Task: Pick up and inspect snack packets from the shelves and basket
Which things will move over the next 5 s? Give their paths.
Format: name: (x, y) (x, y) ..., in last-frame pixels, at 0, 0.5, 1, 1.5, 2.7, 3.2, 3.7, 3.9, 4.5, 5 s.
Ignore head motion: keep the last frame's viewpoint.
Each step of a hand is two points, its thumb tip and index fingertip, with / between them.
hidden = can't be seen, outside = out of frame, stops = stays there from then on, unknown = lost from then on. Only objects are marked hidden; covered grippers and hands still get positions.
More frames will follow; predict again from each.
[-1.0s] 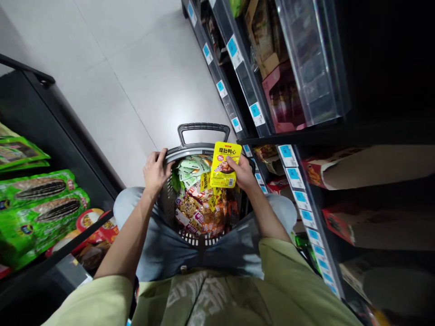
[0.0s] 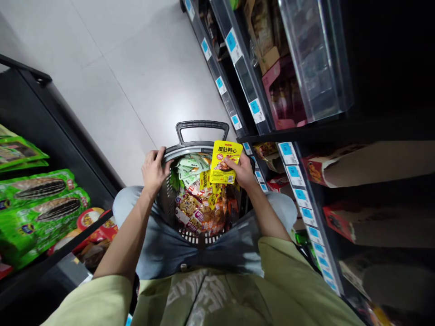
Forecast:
yellow duck heart snack packet: (225, 162) (243, 155) (260, 162) (260, 162) (240, 147) (254, 152) (262, 153) (263, 153) (264, 145) (258, 156)
right hand: (226, 159)/(227, 149) (239, 151)/(228, 147) (248, 152)/(231, 150) (247, 152)/(231, 154) (239, 154)/(247, 143) (258, 154)/(257, 143) (276, 152)/(249, 142) (292, 152)/(248, 141) (267, 146)/(271, 144) (255, 159)/(259, 158)

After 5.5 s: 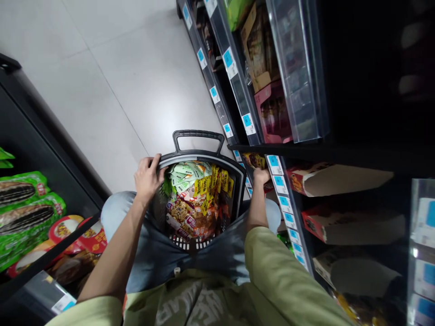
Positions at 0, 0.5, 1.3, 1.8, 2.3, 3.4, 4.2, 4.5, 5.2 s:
yellow duck heart snack packet: hidden hidden (224, 185) (219, 183) (227, 177) (218, 169) (232, 160) stops
right hand: (257, 165)/(258, 166) (250, 156)/(254, 152) (223, 178)/(229, 179) (223, 189)/(226, 188) (231, 176)/(235, 174) (218, 175)/(219, 170) (238, 155)/(235, 150) stops

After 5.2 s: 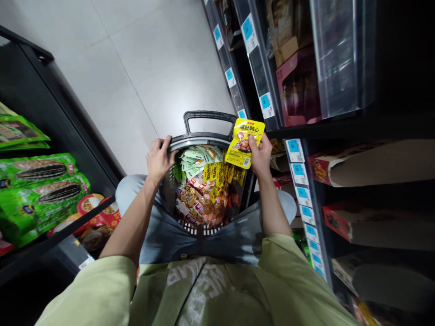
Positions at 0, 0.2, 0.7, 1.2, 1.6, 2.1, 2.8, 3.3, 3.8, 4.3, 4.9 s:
yellow duck heart snack packet: (245, 143) (244, 143) (244, 143) (244, 143) (244, 141) (244, 142) (245, 140) (262, 144) (271, 152) stops
right hand: (251, 136)/(249, 135) (250, 137)/(249, 135) (250, 138)/(249, 134) (250, 138)/(248, 134) (249, 138)/(248, 133) (249, 139)/(248, 134) (261, 137)/(248, 135) (265, 136)/(255, 136) (265, 144)/(255, 137) (267, 144)/(261, 134) (264, 139)/(256, 134)

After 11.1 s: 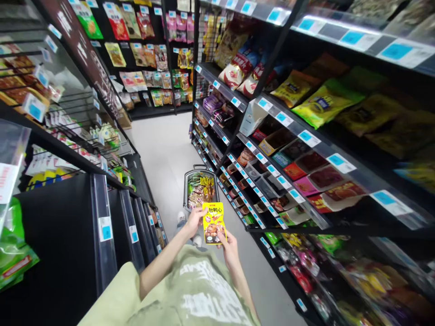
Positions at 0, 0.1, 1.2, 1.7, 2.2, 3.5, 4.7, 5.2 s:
yellow duck heart snack packet: (213, 223) (210, 218) (185, 172) (186, 170) (196, 178) (226, 183) hidden hidden
left hand: (210, 207)/(212, 213) (207, 205)/(207, 212) (185, 169)/(189, 172) (184, 168)/(193, 173) (197, 187)/(199, 175) (202, 221)/(197, 217) (200, 210)/(193, 206) (200, 212)/(192, 208)
right hand: (218, 232)/(216, 235) (216, 226)/(214, 230) (187, 182)/(182, 178) (187, 174)/(192, 169) (197, 178)/(198, 177) (226, 183)/(226, 182) unknown

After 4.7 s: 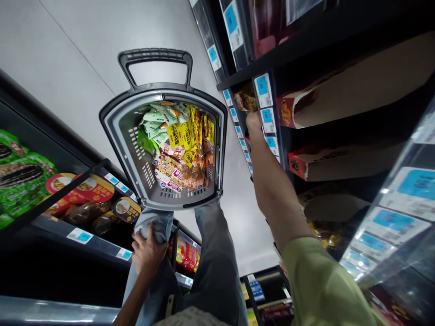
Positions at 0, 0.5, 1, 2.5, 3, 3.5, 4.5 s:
orange and white clear snack packet: hidden hidden (193, 179) outside hidden hidden hidden
left hand: (166, 237)/(150, 225) (166, 239)/(150, 227) (154, 246)/(141, 229) outside unknown

